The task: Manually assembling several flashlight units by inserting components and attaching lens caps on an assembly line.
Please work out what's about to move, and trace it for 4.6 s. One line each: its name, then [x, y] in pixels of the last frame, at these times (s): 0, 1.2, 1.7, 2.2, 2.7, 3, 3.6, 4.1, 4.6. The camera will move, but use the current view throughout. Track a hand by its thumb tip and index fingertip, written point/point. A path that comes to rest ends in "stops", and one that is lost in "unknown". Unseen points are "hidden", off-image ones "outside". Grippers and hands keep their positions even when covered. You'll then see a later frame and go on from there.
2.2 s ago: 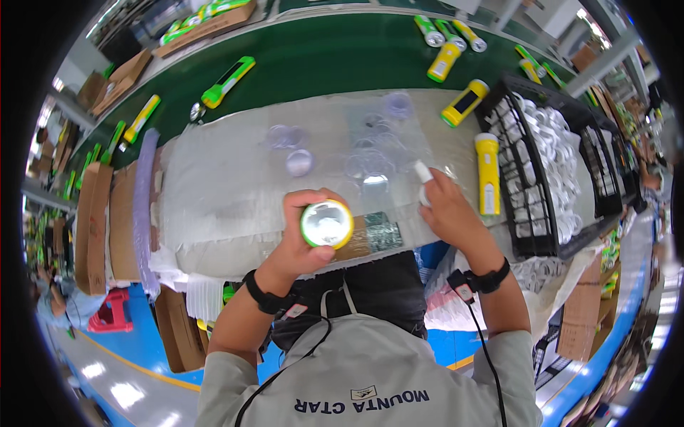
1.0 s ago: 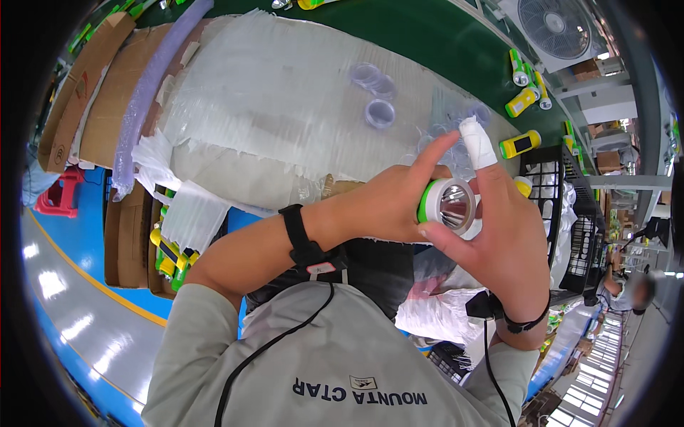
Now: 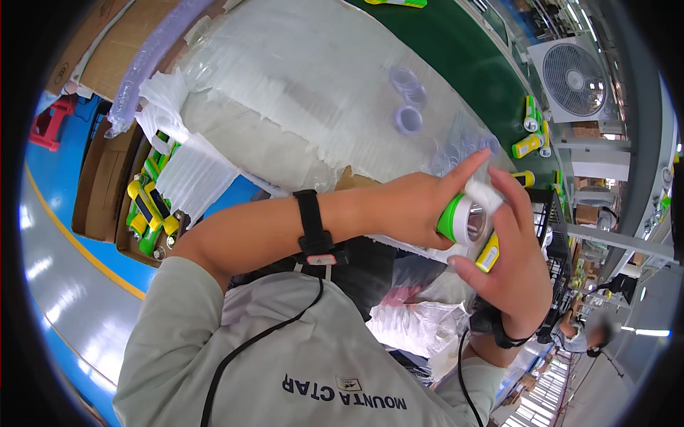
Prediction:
green and yellow flashlight: [451, 218] [453, 212] [438, 209] [444, 206] [447, 235] [424, 257] [431, 236] [429, 253] [423, 258]
white lens cap ring: [470, 220] [474, 218] [466, 220] [476, 219] [477, 254] [476, 271] [506, 262] [513, 277] [508, 279]
left hand: [447, 245]/[480, 149] [449, 239]/[480, 145] [440, 237]/[459, 199] [449, 239]/[471, 209] [450, 274]/[472, 236] [454, 289]/[456, 255] [434, 276]/[452, 228] [432, 280]/[450, 252] [420, 314]/[433, 280]
right hand: [464, 249]/[481, 198] [453, 248]/[485, 198] [459, 244]/[477, 195] [450, 225]/[454, 189] [491, 254]/[502, 209] [515, 293]/[534, 233] [518, 279]/[540, 214] [498, 299]/[518, 271] [501, 316]/[503, 301]

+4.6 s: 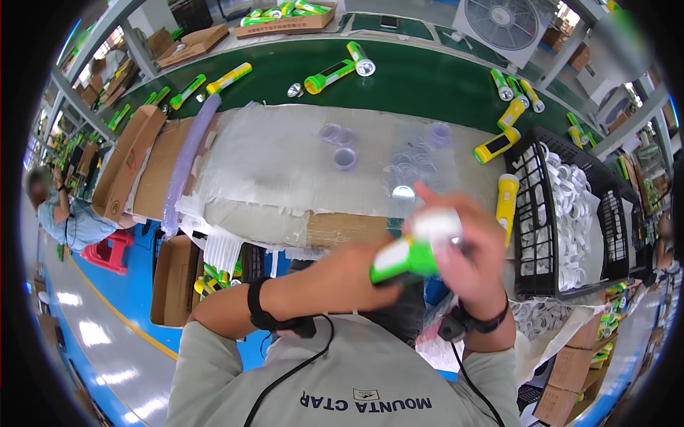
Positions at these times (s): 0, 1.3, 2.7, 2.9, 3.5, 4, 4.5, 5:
green and yellow flashlight: [404, 257] [420, 90] [444, 102] stops
white lens cap ring: [436, 226] [439, 83] [466, 97] stops
green and yellow flashlight: [329, 76] [329, 76] [317, 250] [341, 278] [359, 240] [347, 248] [360, 236] [367, 240]
clear plastic lens: hidden hidden hidden hidden hidden hidden [394, 221] [368, 223]
left hand: [397, 304]/[403, 269] [401, 84]/[391, 74] [349, 251]/[359, 218] [372, 250]/[376, 230] [369, 234]/[383, 217] [363, 241]/[377, 230] [374, 246]/[386, 197] [348, 217]/[377, 200]
right hand: [428, 265]/[415, 246] [447, 216]/[455, 197] [311, 251]/[313, 220] [334, 266]/[330, 237] [349, 243]/[378, 195] [438, 198]/[450, 177] [407, 212]/[428, 155] [373, 212]/[397, 155]

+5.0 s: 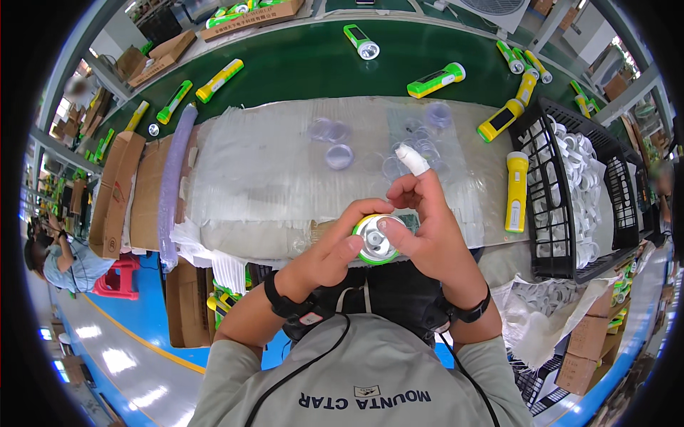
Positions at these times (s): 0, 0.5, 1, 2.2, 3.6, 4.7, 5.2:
green and yellow flashlight: [375, 240] [380, 242] [352, 238] [350, 228] [369, 238] [386, 244] [382, 249]
clear plastic lens: [377, 237] [381, 240] [361, 238] [349, 223] [387, 237] hidden hidden
white lens cap ring: hidden hidden hidden [552, 287] [387, 237] [422, 221] [419, 228]
left hand: [356, 236]/[382, 205] [370, 267]/[378, 212] [370, 274]/[351, 208] [360, 247]/[353, 193] [390, 265]/[365, 188] [395, 257]/[409, 236] [395, 261]/[410, 237]
right hand: [381, 224]/[398, 156] [380, 231]/[392, 163] [358, 249]/[362, 195] [545, 289]/[558, 283] [404, 264]/[399, 168] [416, 259]/[413, 181] [407, 253]/[398, 179]

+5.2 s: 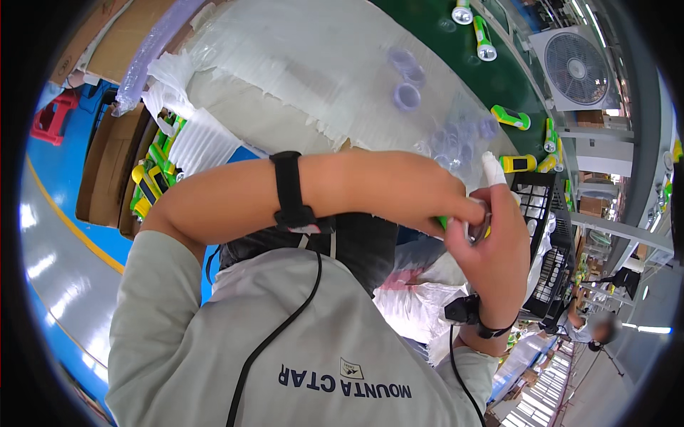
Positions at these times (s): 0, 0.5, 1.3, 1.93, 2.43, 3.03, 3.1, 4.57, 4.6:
white lens cap ring: [478, 220] [465, 214] [463, 223] [462, 221] [464, 218] [466, 224] [465, 222] [444, 271] [446, 272]
left hand: [436, 234]/[465, 223] [436, 233]/[465, 220] [431, 240]/[466, 230] [427, 236]/[463, 226] [426, 234]/[453, 224] [429, 236]/[465, 226] [431, 236]/[463, 226] [418, 242]/[458, 193] [419, 243]/[460, 195]
right hand: [452, 234]/[483, 171] [450, 216]/[500, 159] [449, 294]/[514, 156] [436, 262]/[512, 176] [414, 228]/[508, 179] [452, 252]/[513, 179] [454, 254]/[511, 180] [412, 278]/[461, 244] [414, 281]/[464, 246]

